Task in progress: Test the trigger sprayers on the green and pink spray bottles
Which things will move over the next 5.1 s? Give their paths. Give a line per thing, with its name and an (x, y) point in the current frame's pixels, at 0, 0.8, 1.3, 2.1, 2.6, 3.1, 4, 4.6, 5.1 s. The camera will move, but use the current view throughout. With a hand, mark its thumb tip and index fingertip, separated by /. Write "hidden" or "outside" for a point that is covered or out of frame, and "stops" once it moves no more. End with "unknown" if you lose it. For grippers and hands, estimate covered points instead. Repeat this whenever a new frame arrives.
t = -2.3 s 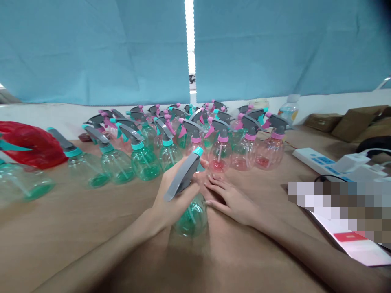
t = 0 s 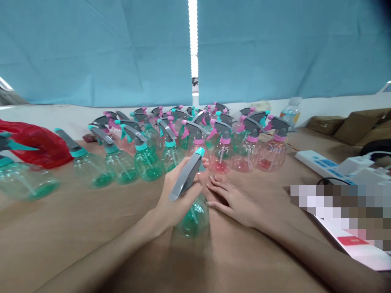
green spray bottle with gray and teal trigger: (191, 203) (189, 205) (191, 204) (194, 202) (193, 201) (148, 217) (38, 198) (57, 184) (54, 178)
green spray bottle with gray and teal trigger: (89, 164) (89, 164) (89, 164) (89, 164) (89, 164) (89, 164) (89, 164) (90, 172) (96, 169)
left hand: (199, 184)/(206, 167) (196, 184)/(197, 184) (202, 185)/(205, 174) (211, 187)/(202, 161) (206, 203)/(196, 171) (156, 225)/(154, 192) (44, 196)/(34, 186) (59, 180)/(53, 176) unknown

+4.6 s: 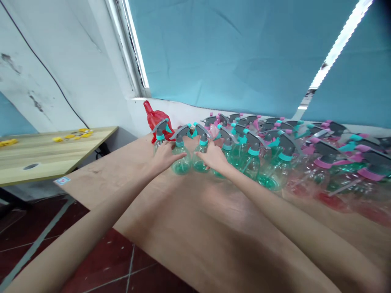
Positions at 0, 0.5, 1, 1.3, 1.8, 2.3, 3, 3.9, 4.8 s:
green spray bottle with gray and teal trigger: (181, 153) (181, 148) (181, 144) stops
green spray bottle with gray and teal trigger: (202, 151) (202, 151) (202, 167) (234, 193) (341, 233) (367, 244) (353, 217) (351, 217) (362, 225)
right hand: (196, 153)/(199, 149) (197, 151)/(200, 147) (189, 171)/(208, 161) (220, 202)/(240, 183) (315, 236)/(330, 223) (370, 284)/(358, 229) (348, 254)/(332, 217) (353, 261)/(330, 217) (354, 259)/(330, 217)

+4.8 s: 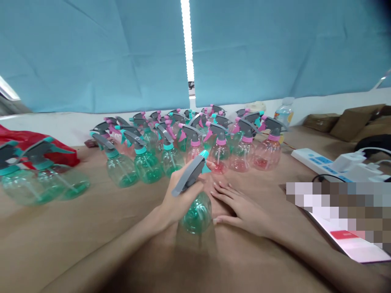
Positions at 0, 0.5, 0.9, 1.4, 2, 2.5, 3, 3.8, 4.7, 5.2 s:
left hand: (202, 182)/(209, 174) (201, 183)/(201, 183) (201, 181)/(201, 179) (204, 179)/(205, 176) (205, 179)/(204, 178) (204, 179)/(205, 176) (203, 179)/(204, 178) (200, 178)/(203, 171) (199, 178)/(204, 172) (199, 179)/(202, 176)

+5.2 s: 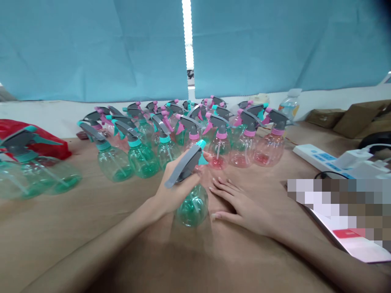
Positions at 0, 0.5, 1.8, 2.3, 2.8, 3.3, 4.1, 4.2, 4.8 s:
left hand: (197, 175)/(200, 172) (198, 175)/(202, 173) (199, 172)/(204, 164) (199, 172)/(203, 165) (198, 173)/(204, 164) (197, 176)/(201, 173) (197, 173)/(200, 171) (197, 173)/(200, 171) (200, 171)/(202, 167)

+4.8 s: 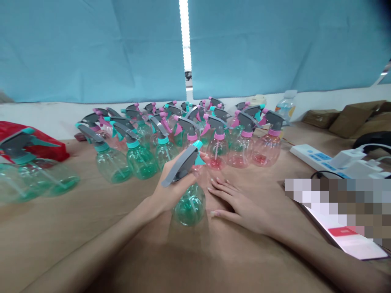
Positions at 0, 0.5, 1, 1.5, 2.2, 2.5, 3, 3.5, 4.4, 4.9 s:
green spray bottle with gray and teal trigger: (188, 192) (188, 192) (186, 194) (187, 192) (187, 192) (189, 192) (183, 198) (119, 220) (71, 180) (74, 175)
left hand: (198, 172)/(200, 167) (197, 174)/(199, 169) (196, 174)/(199, 171) (195, 172)/(196, 170) (196, 171)/(191, 171) (196, 173)/(192, 174) (198, 186)/(196, 162) (120, 227)/(126, 198) (74, 179)/(68, 171) (79, 172)/(72, 162)

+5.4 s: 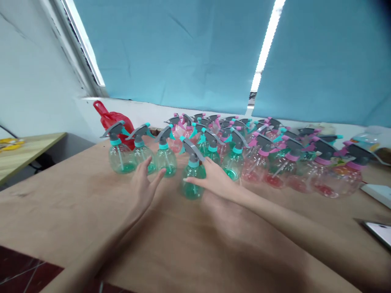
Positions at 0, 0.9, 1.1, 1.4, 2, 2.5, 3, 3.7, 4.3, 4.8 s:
green spray bottle with gray and teal trigger: (194, 173) (291, 218) (281, 215) (266, 202) (254, 188) (254, 187) (256, 192) (254, 191) (253, 190) (257, 192)
left hand: (164, 168)/(154, 158) (310, 205)/(298, 180) (303, 202)/(302, 180) (277, 188)/(276, 174) (265, 176)/(265, 164) (264, 179)/(267, 171) (268, 178)/(271, 173) unknown
right hand: (187, 179)/(192, 161) (277, 239)/(274, 207) (292, 251)/(282, 203) (288, 230)/(280, 201) (296, 207)/(290, 196) (295, 217)/(288, 210) (281, 216)/(272, 202) (276, 213)/(268, 197) stops

